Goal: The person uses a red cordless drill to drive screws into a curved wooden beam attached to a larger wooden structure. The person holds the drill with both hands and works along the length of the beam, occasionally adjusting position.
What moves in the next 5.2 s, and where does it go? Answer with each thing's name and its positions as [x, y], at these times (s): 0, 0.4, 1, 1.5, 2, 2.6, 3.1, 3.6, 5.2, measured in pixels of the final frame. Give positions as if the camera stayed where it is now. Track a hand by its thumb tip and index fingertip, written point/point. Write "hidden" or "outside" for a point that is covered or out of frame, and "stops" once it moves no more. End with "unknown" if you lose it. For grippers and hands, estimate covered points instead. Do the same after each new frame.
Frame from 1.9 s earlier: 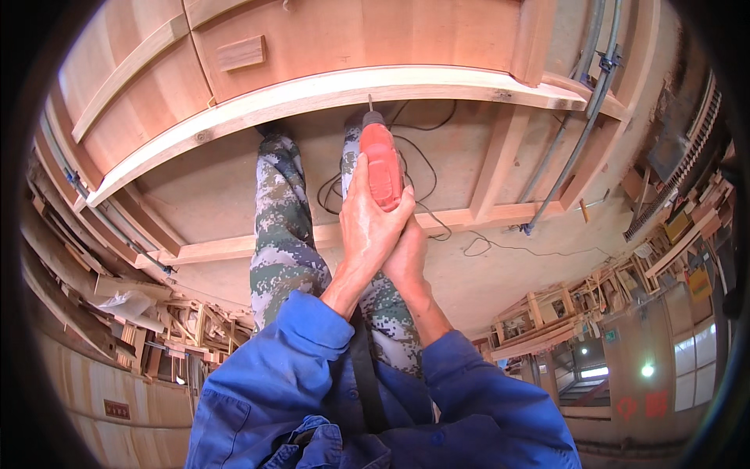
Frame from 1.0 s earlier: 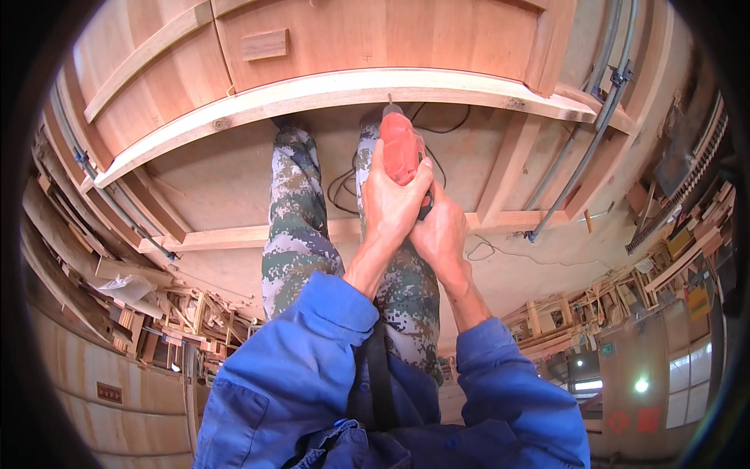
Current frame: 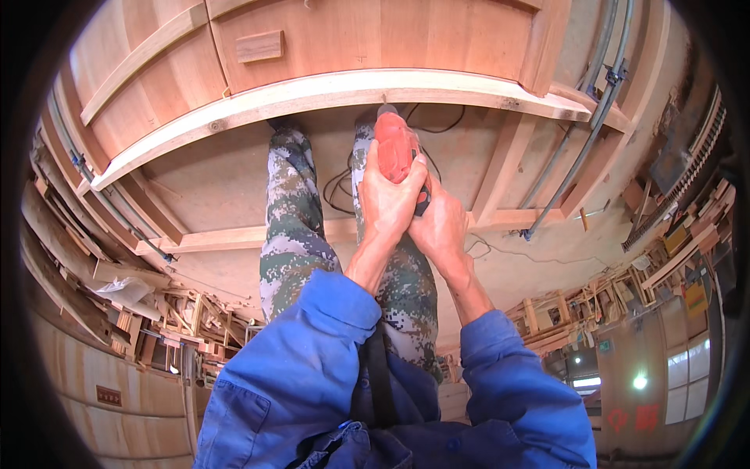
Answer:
left hand: [419, 160]/[396, 146] [419, 159]/[396, 148] [422, 156]/[383, 140] [418, 154]/[398, 145] [418, 150]/[395, 141] [416, 146]/[378, 133] [419, 147]/[380, 135] [414, 148]/[387, 137] [411, 144]/[373, 134]

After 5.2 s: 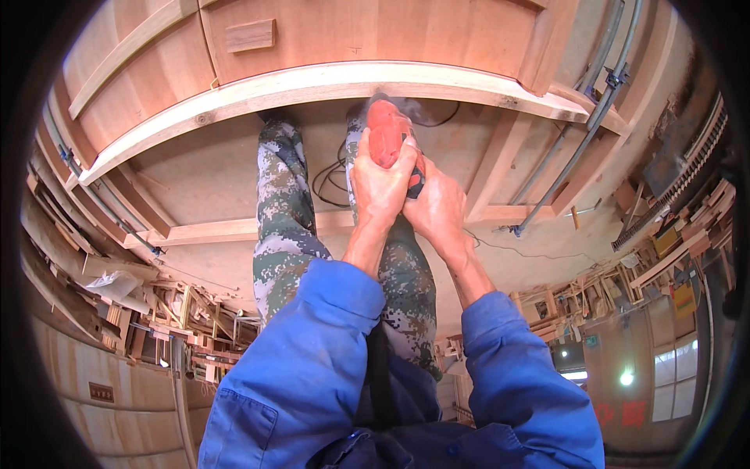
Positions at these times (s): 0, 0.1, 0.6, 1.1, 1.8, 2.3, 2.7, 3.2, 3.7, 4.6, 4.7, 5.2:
left hand: [411, 142]/[370, 130] [412, 142]/[370, 130] [401, 152]/[381, 140] [407, 151]/[372, 135] [407, 143]/[372, 133] [406, 142]/[371, 128] [406, 142]/[375, 128] [403, 140]/[365, 125] [403, 141]/[369, 128] [397, 134]/[374, 123] [395, 133]/[377, 123] [391, 144]/[371, 132]
right hand: [397, 183]/[413, 159] [397, 181]/[413, 156] [393, 196]/[404, 166] [398, 191]/[411, 160] [412, 189]/[416, 165] [405, 181]/[411, 153] [411, 187]/[412, 158] [405, 188]/[410, 157] [409, 188]/[415, 163] [412, 176]/[412, 152] [413, 177]/[412, 151] [409, 194]/[414, 166]

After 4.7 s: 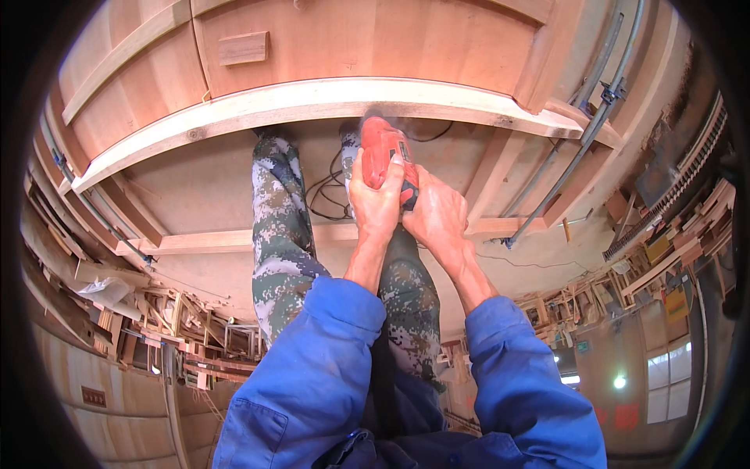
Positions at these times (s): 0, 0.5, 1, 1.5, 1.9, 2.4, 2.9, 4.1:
red cordless drill: [383, 154] [383, 162] [382, 155] [385, 151] [389, 161] [390, 144] [394, 141] [382, 149]
left hand: [396, 157]/[378, 145] [393, 170]/[372, 155] [390, 158]/[369, 146] [395, 151]/[374, 141] [408, 170]/[382, 154] [413, 154]/[371, 145] [414, 150]/[374, 143] [397, 155]/[365, 145]
right hand: [412, 200]/[411, 173] [408, 218]/[414, 190] [401, 204]/[411, 185] [407, 194]/[416, 178] [414, 211]/[415, 180] [404, 191]/[418, 163] [416, 187]/[426, 155] [407, 192]/[407, 165]

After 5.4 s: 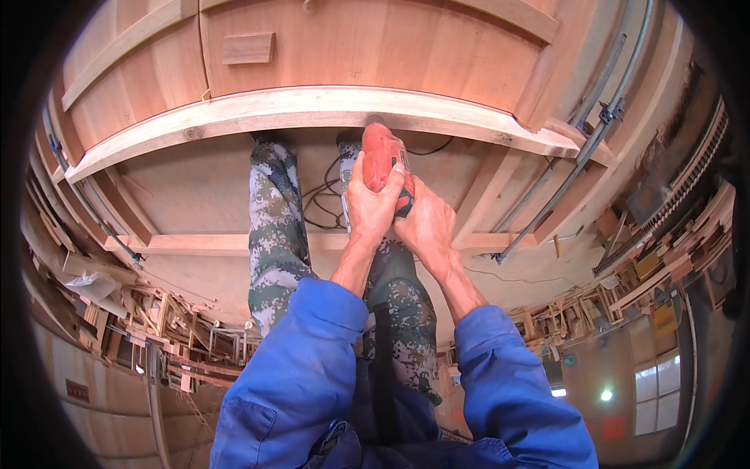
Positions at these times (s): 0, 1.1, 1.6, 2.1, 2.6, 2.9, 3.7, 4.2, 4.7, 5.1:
red cordless drill: [383, 158] [443, 286] [377, 345] [156, 335] [96, 294] [80, 284] [81, 213] stops
left hand: [400, 167]/[364, 150] [274, 347]/[268, 320] [303, 368]/[314, 365] [171, 317]/[181, 313] [78, 286]/[101, 270] [65, 275]/[79, 261] [73, 206]/[84, 200] stops
right hand: [396, 205]/[405, 179] [454, 340]/[462, 300] [404, 383]/[409, 368] [204, 378]/[182, 350] [119, 335]/[103, 303] [100, 321]/[87, 291] [88, 245]/[85, 222] stops

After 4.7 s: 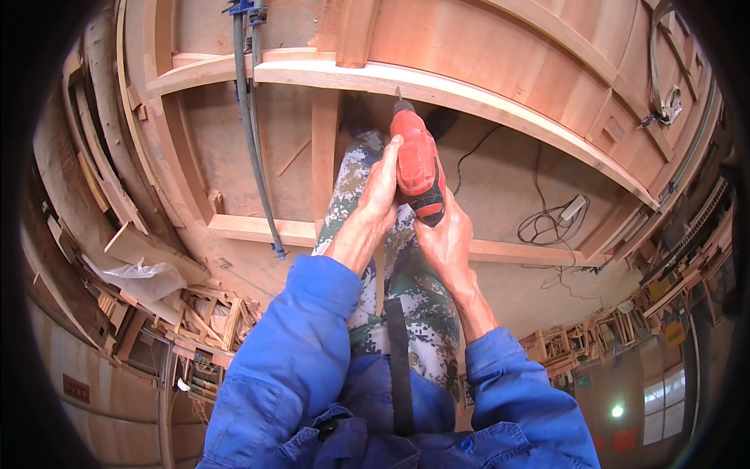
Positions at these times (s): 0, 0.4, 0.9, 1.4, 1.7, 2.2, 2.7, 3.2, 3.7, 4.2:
red cordless drill: [416, 158] [413, 161] [414, 151] [387, 135] [403, 135] [407, 133] [404, 131] stops
left hand: [395, 136]/[415, 140] [393, 139]/[411, 144] [423, 144]/[404, 138] [408, 146]/[385, 127] [425, 153]/[388, 127] [432, 143]/[395, 122] [431, 147]/[393, 126] [430, 144]/[392, 122] [428, 136]/[397, 116] [424, 137]/[393, 118]
right hand: [423, 212]/[430, 177] [420, 214]/[427, 182] [415, 206]/[428, 178] [385, 198]/[402, 172] [392, 193]/[413, 166] [395, 190]/[422, 171] [394, 187]/[416, 166] [396, 185]/[418, 159] [401, 180]/[422, 162] [395, 183]/[420, 160]

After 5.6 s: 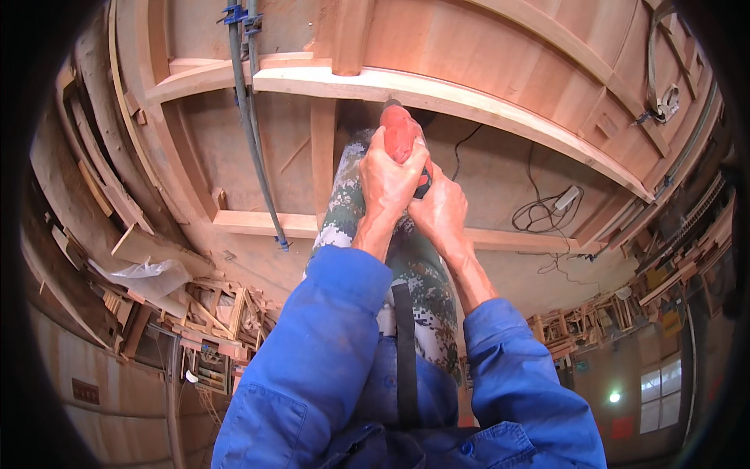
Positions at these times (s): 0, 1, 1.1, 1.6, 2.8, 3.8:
left hand: [421, 145]/[388, 131] [418, 143]/[393, 130] [416, 142]/[391, 129] [409, 141]/[389, 129] [415, 136]/[390, 128] [409, 134]/[391, 128]
right hand: [402, 186]/[421, 161] [405, 185]/[423, 161] [405, 185]/[422, 160] [410, 186]/[424, 159] [425, 185]/[427, 165] [427, 183]/[431, 161]

